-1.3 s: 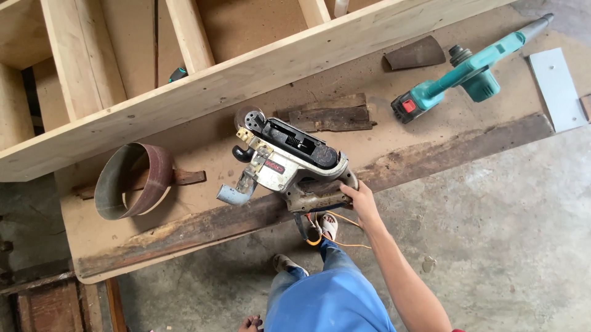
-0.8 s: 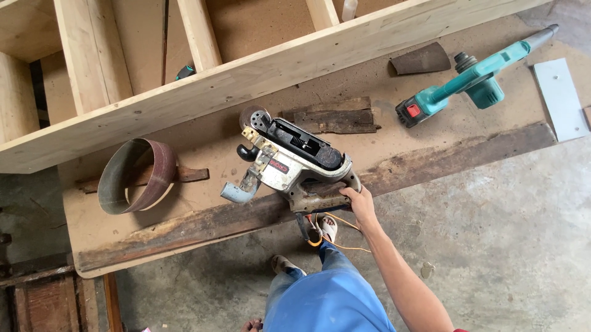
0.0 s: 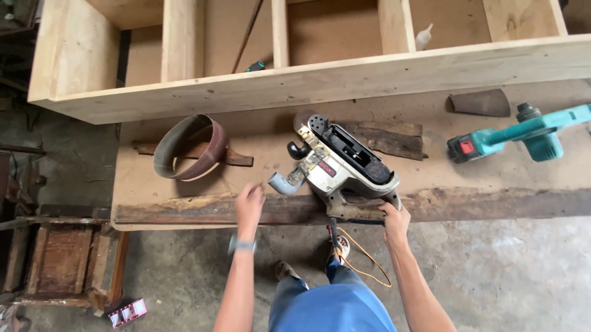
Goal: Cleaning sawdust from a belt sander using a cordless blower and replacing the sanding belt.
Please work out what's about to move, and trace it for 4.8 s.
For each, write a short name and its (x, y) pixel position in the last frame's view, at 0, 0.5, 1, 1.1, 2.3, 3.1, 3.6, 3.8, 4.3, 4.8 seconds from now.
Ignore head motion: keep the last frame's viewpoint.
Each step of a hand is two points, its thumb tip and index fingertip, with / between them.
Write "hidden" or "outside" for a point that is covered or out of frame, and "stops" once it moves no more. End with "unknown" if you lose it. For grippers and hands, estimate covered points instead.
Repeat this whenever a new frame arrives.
belt sander: (340, 168) (345, 165) (346, 162) (341, 164) (289, 151) stops
reddish sanding belt loop: (190, 148) (190, 148) (190, 148) (190, 148) (190, 148) (125, 196) (102, 252) (88, 257) (111, 217) (190, 234)
round black and yellow sanding pad: (304, 121) (304, 121) (304, 121) (304, 121) hidden hidden hidden (303, 152) (233, 165) (230, 167)
left hand: (260, 188)/(261, 183) (275, 161)/(281, 160) (300, 144)/(297, 146) (295, 145)/(291, 150) (205, 163)/(188, 142) (126, 233)/(105, 235) (112, 288)/(105, 288) (103, 286)/(89, 291) (98, 267)/(83, 262) (127, 243)/(132, 228)
right hand: (381, 206)/(385, 203) (386, 205)/(387, 202) (393, 200)/(396, 204) (392, 197)/(396, 201) (355, 131)/(364, 114) unknown

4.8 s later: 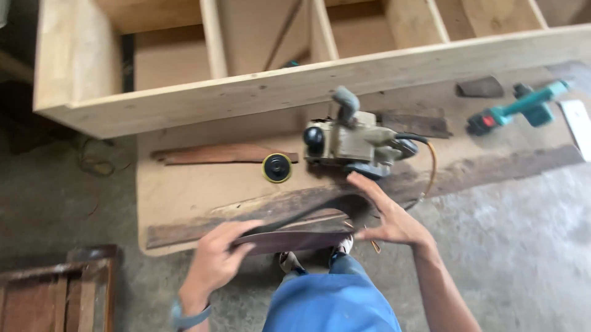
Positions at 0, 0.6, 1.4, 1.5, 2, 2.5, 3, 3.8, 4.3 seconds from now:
belt sander: (353, 141) (353, 141) (367, 155) (368, 157) (347, 170) (357, 159) (355, 158) (355, 150) (355, 150)
reddish sanding belt loop: (300, 228) (529, 176) (457, 127) (457, 127) (457, 127) (457, 127) (457, 127) (466, 115) (360, 108)
left hand: (252, 244)/(260, 225) (374, 152)/(382, 163) (375, 152)/(373, 155) (374, 160)/(377, 161) (296, 188)/(299, 190) (302, 151)/(306, 156) (306, 145)/(309, 149) (343, 128)/(331, 110) (343, 107)/(334, 62)
right hand: (354, 238)/(350, 180) (538, 215)/(553, 206) (430, 154)/(408, 172) (418, 149)/(396, 169) (393, 180)/(391, 181) (404, 169)/(405, 158) (402, 172)/(405, 161) (475, 154)/(477, 154) (402, 139)/(414, 106)

